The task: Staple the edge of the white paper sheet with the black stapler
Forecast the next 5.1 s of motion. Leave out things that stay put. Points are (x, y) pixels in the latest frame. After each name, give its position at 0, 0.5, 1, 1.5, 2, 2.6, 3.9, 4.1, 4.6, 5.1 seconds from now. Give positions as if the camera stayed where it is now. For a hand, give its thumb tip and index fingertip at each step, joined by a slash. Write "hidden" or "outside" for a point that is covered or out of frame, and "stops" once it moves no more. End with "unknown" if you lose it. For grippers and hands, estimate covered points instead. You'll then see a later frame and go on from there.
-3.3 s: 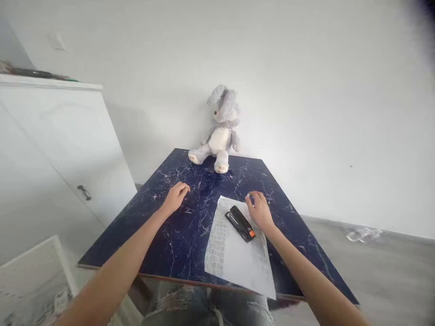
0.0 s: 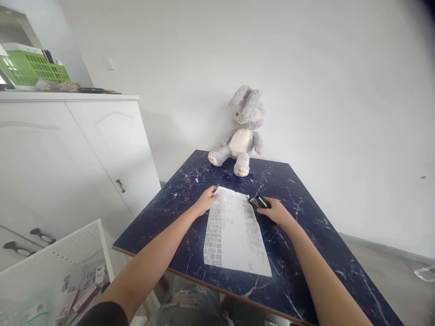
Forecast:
black stapler: (260, 205) (261, 198) (257, 203) (256, 204) (258, 204) (259, 206) (251, 226) (257, 231) (299, 225) (265, 219)
white printed paper sheet: (235, 230) (228, 221) (228, 226) (229, 225) (229, 225) (226, 225) (248, 240) (254, 245) (254, 237) (236, 234)
left hand: (223, 195)/(222, 193) (215, 189)/(217, 186) (222, 216)/(224, 213) (203, 186)/(203, 186) (182, 182)/(184, 179) (236, 209)/(241, 201) (196, 187)/(198, 183) (201, 187)/(202, 184) (260, 230)/(257, 210) (249, 226)/(251, 210)
right hand: (259, 209)/(257, 204) (256, 202)/(256, 199) (255, 205)/(254, 201) (254, 207)/(252, 202) (258, 208)/(255, 203) (261, 211)/(258, 204) (245, 222)/(248, 221) (250, 231)/(250, 223) (299, 230)/(297, 223) (264, 222)/(262, 220)

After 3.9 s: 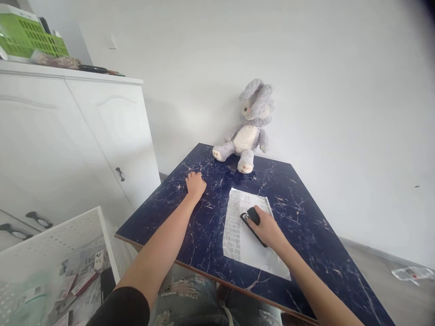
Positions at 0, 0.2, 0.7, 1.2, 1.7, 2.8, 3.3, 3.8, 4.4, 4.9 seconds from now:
black stapler: (253, 222) (259, 227) (300, 223) (267, 216) (251, 211) (245, 208) (244, 209) (246, 208) (233, 201) (242, 209)
white printed paper sheet: (251, 235) (257, 240) (256, 233) (241, 229) (225, 228) (223, 225) (223, 225) (223, 225) (220, 227) (246, 240)
left hand: (200, 180)/(202, 177) (204, 180)/(206, 178) (263, 226)/(260, 206) (254, 222)/(255, 207) (242, 224)/(243, 208) (240, 222)/(242, 209) (239, 222)/(239, 207) (240, 223)/(238, 207) (209, 178)/(210, 185) (187, 174)/(187, 183)
right hand: (249, 218)/(252, 217) (254, 226)/(254, 219) (301, 228)/(300, 222) (268, 219)/(266, 216) (250, 214)/(250, 211) (246, 205)/(246, 207) (244, 204)/(246, 208) (244, 197)/(245, 206) (235, 203)/(237, 204) (244, 213)/(245, 213)

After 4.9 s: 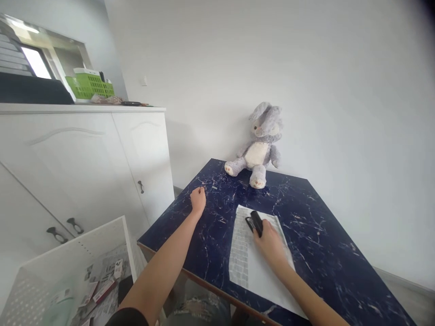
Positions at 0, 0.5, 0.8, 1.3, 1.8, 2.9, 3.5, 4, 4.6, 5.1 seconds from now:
black stapler: (256, 225) (271, 235) (275, 234) (275, 234) (275, 234) (275, 234) (236, 221) (249, 225) stops
white printed paper sheet: (260, 257) (278, 264) (278, 264) (278, 264) (278, 264) (210, 231) (238, 248) (250, 254) stops
left hand: (201, 187)/(201, 195) (198, 186)/(198, 195) (201, 186)/(199, 195) (205, 186)/(202, 193) (205, 187)/(202, 193) (171, 181)/(176, 191) (184, 181)/(184, 191) (229, 194)/(233, 197) (232, 202)/(237, 208) (232, 198)/(239, 206)
right hand: (257, 228)/(258, 228) (268, 217)/(270, 215) (216, 190)/(215, 189) (243, 186)/(246, 182) (273, 202)/(270, 199) (208, 193)/(205, 185) (236, 217)/(228, 211) (245, 222)/(249, 218) (256, 222)/(248, 218) (260, 223)/(250, 220)

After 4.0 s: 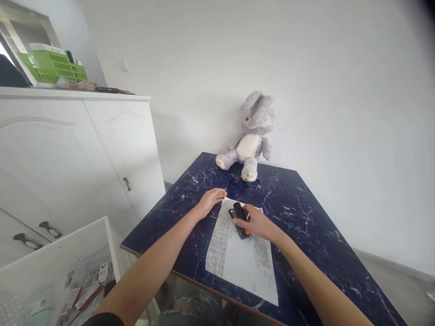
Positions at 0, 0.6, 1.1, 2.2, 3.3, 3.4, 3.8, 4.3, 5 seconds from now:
left hand: (220, 190)/(224, 192) (223, 198)/(228, 203) (223, 193)/(230, 201) (204, 189)/(206, 187) (220, 191)/(228, 196) (218, 189)/(229, 195) (209, 185)/(227, 187) (182, 182)/(192, 175) (188, 181)/(202, 178)
right hand: (237, 218)/(240, 214) (247, 218)/(239, 214) (251, 219)/(242, 215) (236, 221)/(235, 217) (252, 221)/(242, 212) (251, 221)/(242, 212) (251, 223)/(241, 214) (250, 223)/(240, 213) (246, 230)/(238, 216)

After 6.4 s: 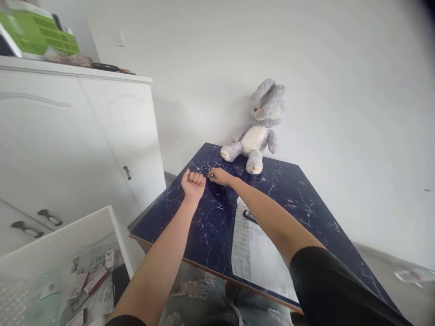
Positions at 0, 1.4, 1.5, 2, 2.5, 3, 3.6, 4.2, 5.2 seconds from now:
black stapler: (250, 216) (250, 216) (250, 216) (250, 216) (250, 216) (213, 199) (259, 218) (247, 206) (249, 208)
white printed paper sheet: (258, 251) (221, 222) (215, 222) (207, 225) (213, 227) (213, 227) (261, 248) (252, 236) (252, 238)
left hand: (188, 169)/(189, 183) (180, 167)/(181, 182) (175, 166)/(178, 181) (170, 168)/(170, 182) (176, 169)/(174, 182) (193, 169)/(194, 179) (186, 171)/(191, 174) (212, 177)/(216, 179) (229, 184)/(236, 188)
right hand: (207, 179)/(207, 176) (221, 188)/(218, 181) (214, 187)/(211, 180) (208, 189)/(203, 182) (220, 186)/(214, 180) (216, 204)/(213, 194) (260, 222)/(257, 211) (251, 215)/(248, 206) (260, 213)/(249, 204)

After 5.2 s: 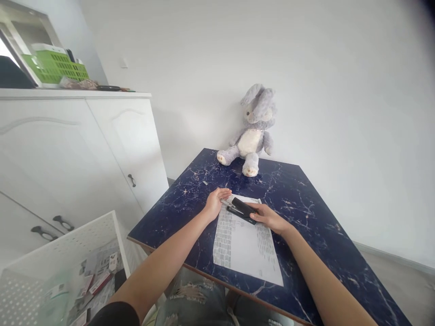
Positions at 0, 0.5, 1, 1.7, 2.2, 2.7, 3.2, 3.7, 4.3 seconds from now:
white printed paper sheet: (244, 239) (244, 239) (244, 239) (244, 239) (243, 240) (241, 234) (241, 234) (241, 234) (262, 245)
left hand: (221, 186)/(228, 190) (222, 185)/(237, 188) (229, 191)/(237, 188) (234, 199)/(238, 195) (172, 174)/(176, 187) (178, 173)/(179, 188) (185, 174)/(184, 188) (188, 174)/(186, 189) (189, 176)/(187, 189)
right hand: (248, 214)/(239, 206) (240, 211)/(234, 199) stops

